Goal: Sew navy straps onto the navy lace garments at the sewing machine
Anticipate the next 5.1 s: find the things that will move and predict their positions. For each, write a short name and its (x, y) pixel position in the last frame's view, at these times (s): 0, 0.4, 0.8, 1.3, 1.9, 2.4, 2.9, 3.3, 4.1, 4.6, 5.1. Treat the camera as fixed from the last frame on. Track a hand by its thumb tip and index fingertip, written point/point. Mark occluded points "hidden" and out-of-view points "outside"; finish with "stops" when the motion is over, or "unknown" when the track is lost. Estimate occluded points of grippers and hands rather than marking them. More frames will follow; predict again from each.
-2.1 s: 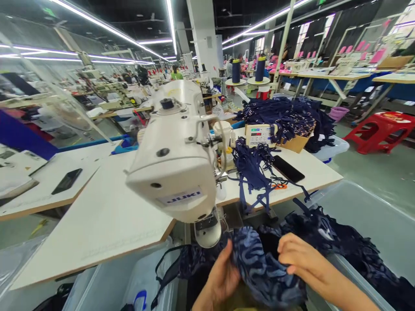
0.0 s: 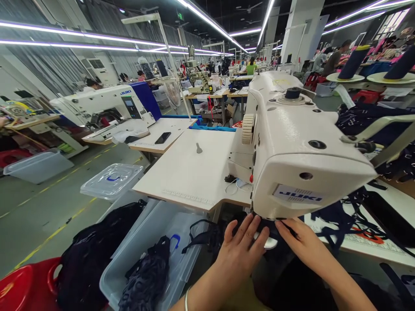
navy lace garment: (276, 257) (275, 256) (275, 257) (271, 254) (276, 238) (276, 264) (273, 272) (278, 270) (275, 262) (274, 250) (280, 251)
left hand: (262, 245)/(267, 231) (261, 244)/(267, 230) (261, 244)/(267, 231) (264, 246)/(261, 229) (268, 248)/(263, 228) (209, 228)/(217, 228) (261, 258)/(272, 244) (263, 258)/(275, 242) (260, 253)/(267, 229) (253, 242)/(268, 225) (257, 244)/(272, 227)
right hand: (276, 222)/(271, 227) (276, 221)/(272, 226) (276, 221)/(274, 228) (275, 220)/(272, 228) (280, 237)/(277, 237) (298, 248)/(292, 247) (271, 228)/(274, 235) (274, 225)/(274, 227) (277, 217)/(273, 216) (290, 226)/(286, 231) (361, 252)/(354, 257)

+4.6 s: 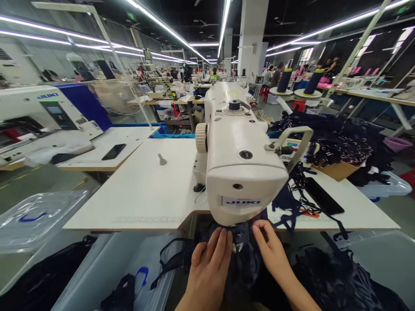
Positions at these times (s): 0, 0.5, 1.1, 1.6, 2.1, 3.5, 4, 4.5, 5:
navy lace garment: (243, 257) (246, 258) (240, 248) (240, 252) (230, 268) (241, 270) (241, 264) (245, 262) (248, 263)
navy strap with metal slider: hidden hidden (304, 190) (346, 134) (301, 226) (247, 229) (243, 229) (243, 228) hidden
left hand: (221, 257)/(234, 233) (225, 257)/(238, 234) (222, 261)/(234, 245) (253, 289)/(237, 233) (245, 259)/(242, 241) (232, 271)/(240, 260) (234, 272)/(242, 257) (236, 268)/(244, 250) (239, 271)/(244, 248)
right hand: (255, 227)/(253, 232) (309, 233)/(306, 237) (301, 190)/(306, 196) (359, 123)/(354, 131) (297, 222)/(291, 217) (242, 229)/(242, 223) (239, 227)/(244, 225) (241, 226)/(243, 224) (243, 223)/(243, 223)

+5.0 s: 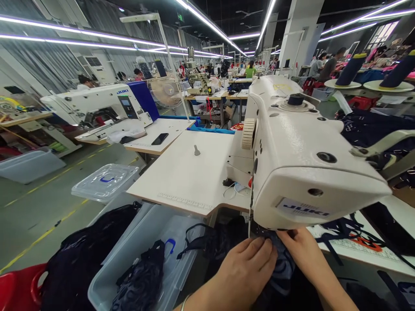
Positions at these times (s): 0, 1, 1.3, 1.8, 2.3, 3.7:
left hand: (270, 272)/(277, 252) (276, 264)/(278, 244) (281, 262)/(277, 240) (283, 259)/(277, 238) stops
right hand: (276, 226)/(275, 226) (275, 220)/(268, 217) (272, 217)/(268, 219) (269, 213)/(266, 213) (267, 214)/(265, 214) (272, 216)/(267, 218)

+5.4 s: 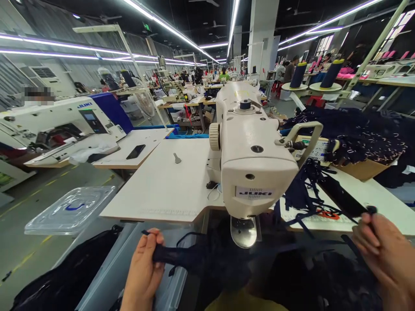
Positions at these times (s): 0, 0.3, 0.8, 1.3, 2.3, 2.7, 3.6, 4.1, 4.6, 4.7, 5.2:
navy lace garment: (211, 261) (229, 285) (239, 288) (247, 292) (246, 277) (251, 273) (256, 274) (255, 281) (255, 277) (255, 277) (255, 281)
navy strap with metal slider: (318, 239) (259, 248) (255, 254) (259, 259) (259, 252) (262, 245) (263, 242) (269, 247) (261, 240) (259, 241) (267, 245)
left hand: (158, 234)/(159, 236) (240, 258)/(244, 258) (246, 258)/(251, 258) (254, 268)/(261, 273) (260, 274)/(254, 269) (257, 262)/(250, 258) (258, 261)/(253, 259) (258, 264)/(258, 265) (260, 262)/(251, 257) (259, 261)/(250, 255) (254, 261)/(253, 261)
right hand: (346, 215)/(343, 223) (273, 247)/(267, 244) (258, 261)/(256, 265) (260, 256)/(260, 265) (266, 253)/(261, 253) (267, 262)/(256, 257) (266, 244)/(260, 246) (264, 258)/(262, 262) (261, 243)/(261, 251) (259, 242)/(260, 250) (261, 258)/(261, 260)

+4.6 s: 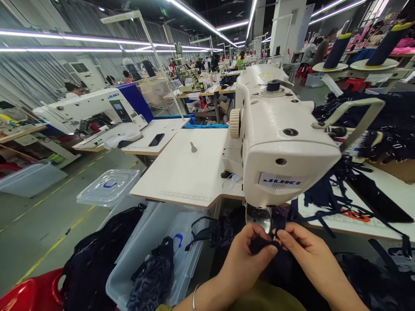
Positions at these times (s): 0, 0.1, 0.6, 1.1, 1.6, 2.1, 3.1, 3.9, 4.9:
navy lace garment: (269, 262) (269, 262) (270, 265) (271, 270) (262, 255) (267, 247) (272, 245) stops
navy strap with metal slider: (278, 230) (275, 230) (284, 235) (288, 241) (269, 223) (267, 216) hidden hidden hidden
left hand: (276, 250)/(266, 244) (275, 248)/(265, 241) (269, 247)/(268, 248) (266, 251)/(273, 260) (263, 239)/(251, 234) (264, 245)/(271, 233) (262, 235)/(268, 224) (266, 236)/(269, 223) (267, 236)/(267, 218)
right hand: (277, 232)/(276, 240) (275, 230)/(275, 239) (276, 246)/(276, 247) (279, 248)/(280, 256) (266, 233)/(263, 231) (265, 216)/(267, 208) (269, 204)/(261, 200) (269, 202)/(262, 198) (264, 198)/(259, 193)

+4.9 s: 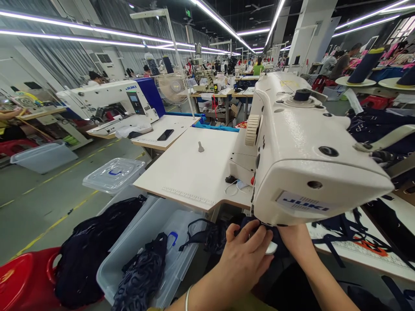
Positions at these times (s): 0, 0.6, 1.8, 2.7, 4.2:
navy lace garment: (276, 263) (274, 271) (272, 288) (273, 268) (276, 264)
navy strap with metal slider: hidden (276, 236) (289, 257) (273, 232) hidden
left hand: (271, 254)/(272, 234) (274, 264)/(278, 256) (266, 265)/(274, 262) (256, 257)/(272, 253) (270, 253)/(271, 232)
right hand: (271, 211)/(266, 205) (280, 242)/(282, 249) (284, 265)/(280, 268) (276, 227)/(274, 227) (271, 210)/(266, 208)

